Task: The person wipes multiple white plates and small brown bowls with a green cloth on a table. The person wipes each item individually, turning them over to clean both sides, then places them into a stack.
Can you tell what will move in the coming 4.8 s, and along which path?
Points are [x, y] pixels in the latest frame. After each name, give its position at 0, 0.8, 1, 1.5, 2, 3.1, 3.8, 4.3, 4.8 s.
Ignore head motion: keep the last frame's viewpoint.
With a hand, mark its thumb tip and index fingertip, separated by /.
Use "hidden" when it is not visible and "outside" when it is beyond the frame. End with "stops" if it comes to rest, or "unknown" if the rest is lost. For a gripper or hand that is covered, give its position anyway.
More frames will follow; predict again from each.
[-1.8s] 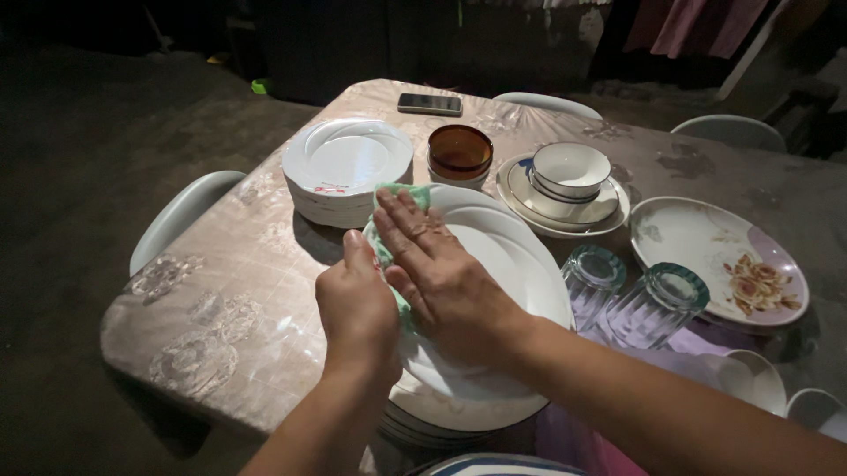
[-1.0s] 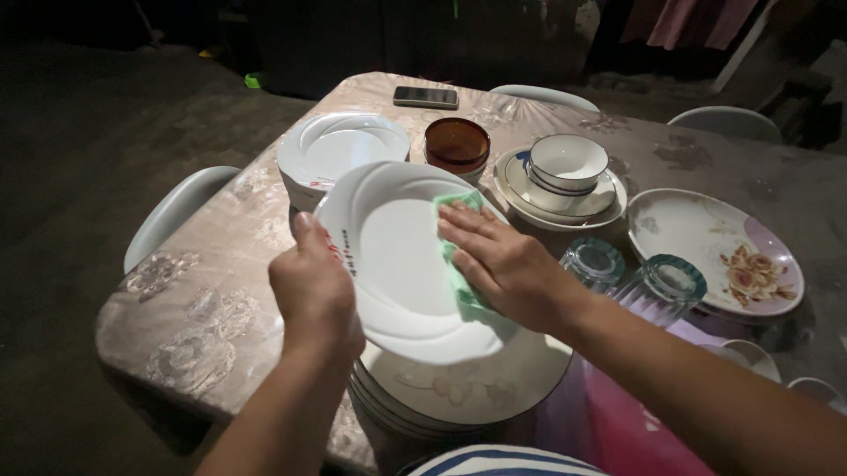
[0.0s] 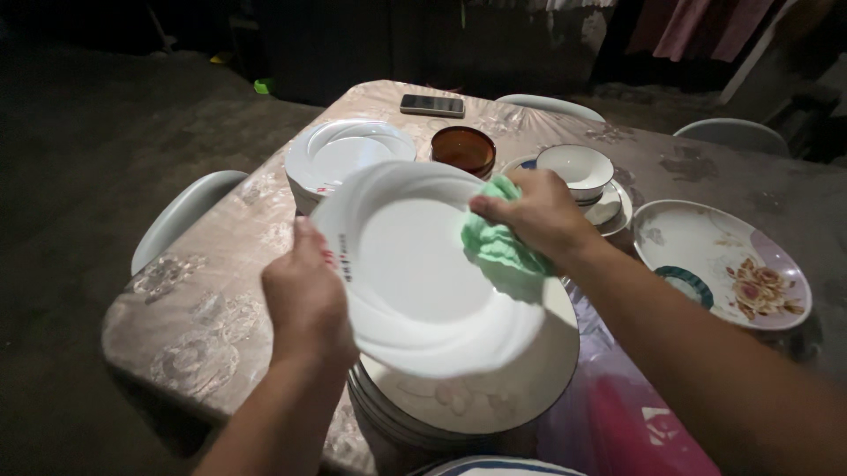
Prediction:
white plate with red logo: [426, 264] [407, 215] [420, 190] [471, 290] [473, 285] [416, 255] [430, 268] [478, 284] [432, 276]
green cloth: [495, 238] [460, 296] [500, 255] [553, 238] [399, 262] [469, 247] [443, 309] [383, 241] [462, 240]
left hand: [295, 226]/[342, 246] [348, 256]/[381, 248] [384, 248]/[398, 256] [401, 233]/[411, 248] [342, 230]/[396, 246] [299, 220]/[353, 238] [309, 231]/[360, 246] [352, 235]/[402, 244] [318, 236]/[366, 252]
right hand: [471, 199]/[476, 205] [465, 254]/[449, 260] [495, 216]/[481, 225] [517, 217]/[510, 212] [411, 287]/[400, 233] [471, 246]/[457, 226] [454, 320]/[425, 289] [390, 253]/[373, 203] [461, 225]/[470, 184]

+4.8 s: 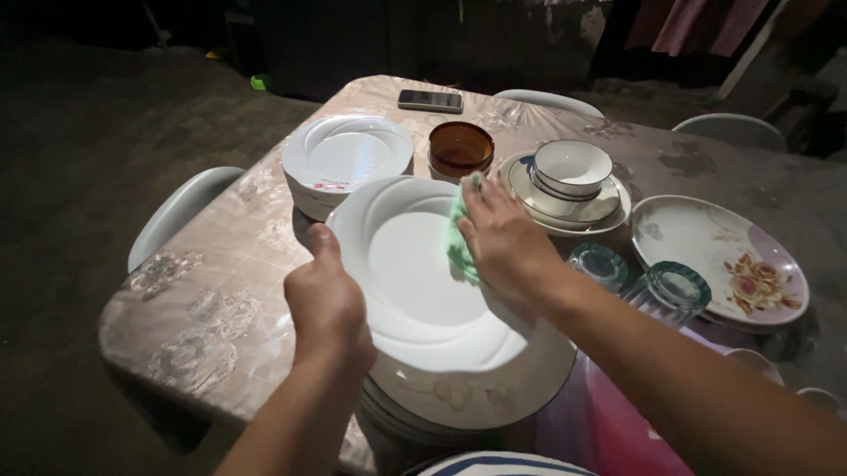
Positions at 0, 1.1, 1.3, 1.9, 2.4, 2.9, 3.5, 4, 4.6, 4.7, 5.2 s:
white plate with red logo: [431, 271] [460, 281] [415, 251] [403, 209] [461, 298] [448, 272] [438, 268] [463, 268] [443, 255] [441, 255] [467, 280]
green cloth: [462, 235] [468, 213] [504, 231] [496, 253] [543, 234] [422, 269] [417, 321] [425, 270] [405, 311] [427, 296] [505, 220]
left hand: [317, 231]/[365, 247] [340, 218]/[387, 233] [293, 219]/[341, 228] [348, 239]/[361, 241] [372, 232]/[386, 258] [328, 232]/[377, 236] [321, 228]/[370, 241] [344, 225]/[393, 233] [327, 212]/[376, 223] [323, 208]/[372, 216] [339, 221]/[387, 233]
right hand: [461, 221]/[470, 180] [454, 187]/[455, 172] [486, 193]/[480, 203] [496, 239]/[489, 237] [528, 220]/[508, 207] [427, 272]/[433, 209] [430, 326]/[402, 275] [433, 258]/[413, 211] [411, 318]/[381, 262] [427, 306]/[400, 250] [487, 193]/[484, 190]

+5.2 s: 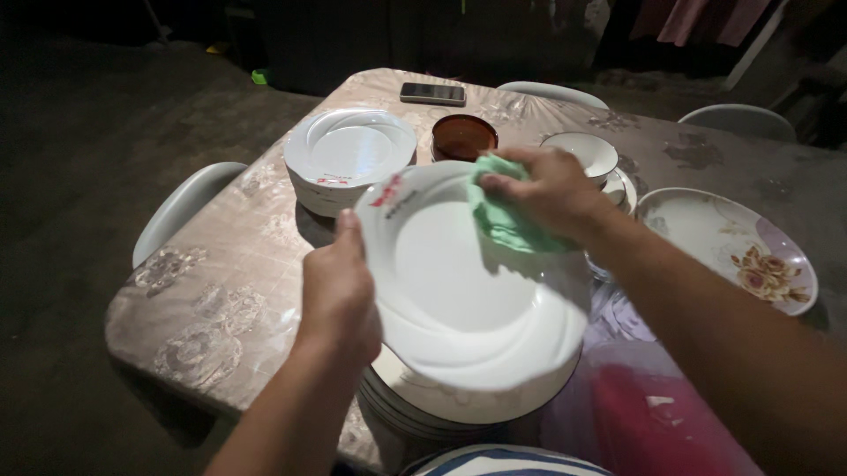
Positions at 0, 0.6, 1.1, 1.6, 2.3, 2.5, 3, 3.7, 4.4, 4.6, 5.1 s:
white plate with red logo: [471, 272] [525, 199] [484, 278] [461, 266] [414, 190] [445, 210] [473, 279] [401, 233] [429, 253] [449, 254] [478, 293]
green cloth: [510, 212] [606, 128] [503, 146] [520, 154] [548, 241] [577, 209] [510, 192] [455, 307] [453, 267] [422, 309] [448, 239]
left hand: [342, 214]/[390, 226] [478, 271]/[500, 278] [440, 176]/[479, 212] [377, 187]/[413, 207] [303, 188]/[338, 177] [332, 189]/[361, 195] [355, 189]/[401, 211] [276, 225]/[314, 230] [316, 214]/[367, 233] [334, 217]/[384, 232] [366, 206]/[416, 233]
right hand: [491, 184]/[488, 181] [580, 62]/[547, 68] [472, 117]/[466, 128] [489, 142]/[476, 133] [555, 217]/[529, 227] [573, 174]/[547, 174] [482, 137]/[472, 151] [454, 266]/[439, 214] [442, 212]/[437, 166] [383, 256]/[368, 198] [419, 177]/[407, 151]

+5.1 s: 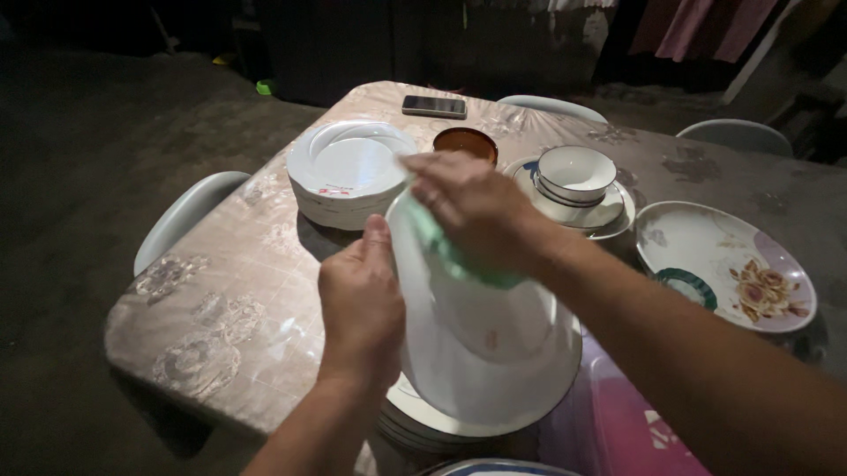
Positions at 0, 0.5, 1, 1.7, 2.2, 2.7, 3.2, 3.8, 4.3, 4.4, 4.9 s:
white plate with red logo: [479, 304] [420, 236] [441, 188] [396, 233] [476, 337] [428, 272] [423, 243] [366, 163] [352, 145] [354, 147] [353, 152]
green cloth: [450, 251] [537, 245] [498, 273] [495, 341] [438, 268] [533, 254] [515, 280] [463, 340] [456, 346] stops
left hand: [371, 218]/[419, 244] [289, 222]/[334, 221] [341, 223]/[367, 237] [319, 185]/[358, 172] [389, 218]/[441, 232] [321, 197]/[368, 195] [391, 262]/[406, 274] [330, 176]/[343, 181] [331, 158]/[334, 167] [330, 166]/[333, 175] [328, 166]/[318, 193]
right hand: [422, 190]/[411, 164] [528, 203]/[512, 231] [500, 224]/[485, 221] [467, 302]/[439, 267] [390, 237]/[370, 176] [497, 209]/[502, 234] [519, 233]/[508, 245] [455, 297]/[456, 263] [440, 318]/[442, 268] stops

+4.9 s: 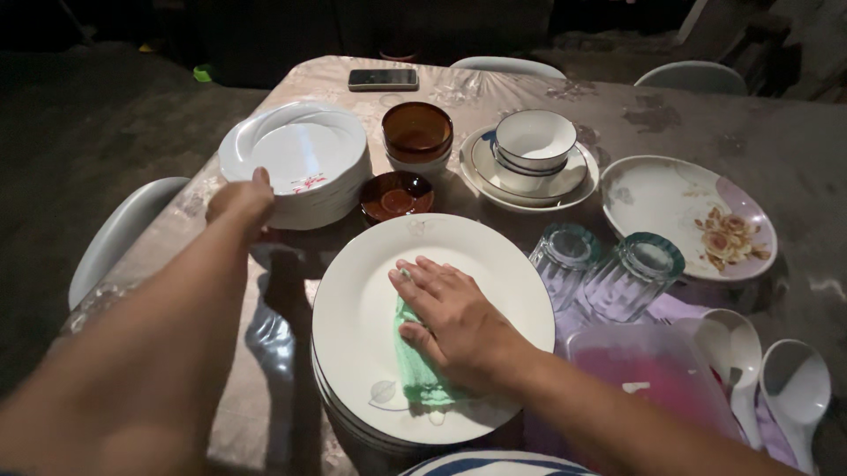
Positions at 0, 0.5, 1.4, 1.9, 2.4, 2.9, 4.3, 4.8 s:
green cloth: [422, 357] [424, 353] [404, 280] [412, 293] [473, 215] [461, 212] [501, 252] [509, 310]
small brown saucer: [397, 196] [397, 196] [397, 196] [397, 196] [409, 198] [403, 203] [411, 223] [420, 269]
left hand: [266, 169]/[261, 199] [376, 249]/[357, 259] [362, 285]/[357, 249] [368, 248]/[362, 218] [392, 217]/[384, 235] [391, 209]/[381, 228] [381, 225]/[379, 240] [393, 273]/[392, 278]
right hand: [404, 327]/[396, 271] [404, 317]/[392, 266] [405, 250]/[406, 210] [412, 269]/[388, 247] [434, 200]/[459, 202] [423, 207]/[438, 215] [435, 233]/[465, 210] [452, 281]/[466, 278]

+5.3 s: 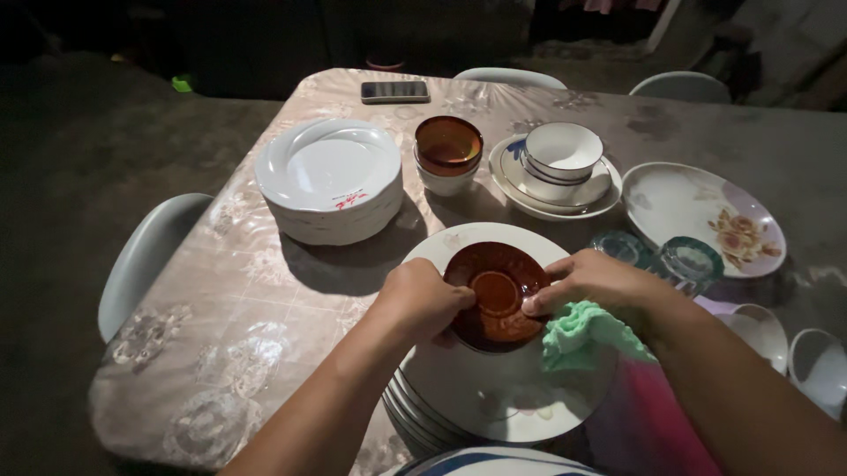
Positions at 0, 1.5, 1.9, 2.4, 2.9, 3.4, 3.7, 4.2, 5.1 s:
green cloth: [586, 335] [540, 295] [525, 275] [494, 288] [454, 227] [516, 258] [502, 267] [512, 258] [504, 261]
small brown saucer: [496, 294] [496, 278] [500, 274] [479, 263] [469, 275] [469, 253] [462, 231] [470, 255] [461, 229]
stack of small saucers with brown top: [495, 348] [494, 326] stops
left hand: [473, 294]/[447, 300] [498, 270]/[496, 254] [474, 257]/[478, 236] [433, 249]/[451, 231] [474, 273]/[480, 246] [462, 263]/[464, 217] [446, 249]/[438, 225] [438, 202]/[447, 247] [446, 196]/[453, 212]
right hand: [528, 306]/[528, 302] [531, 289]/[522, 256] [546, 305]/[519, 279] [528, 331]/[494, 302] [457, 244]/[441, 204] [494, 215]/[506, 205] [508, 227]/[510, 214] [498, 198]/[490, 202] [516, 233]/[507, 234]

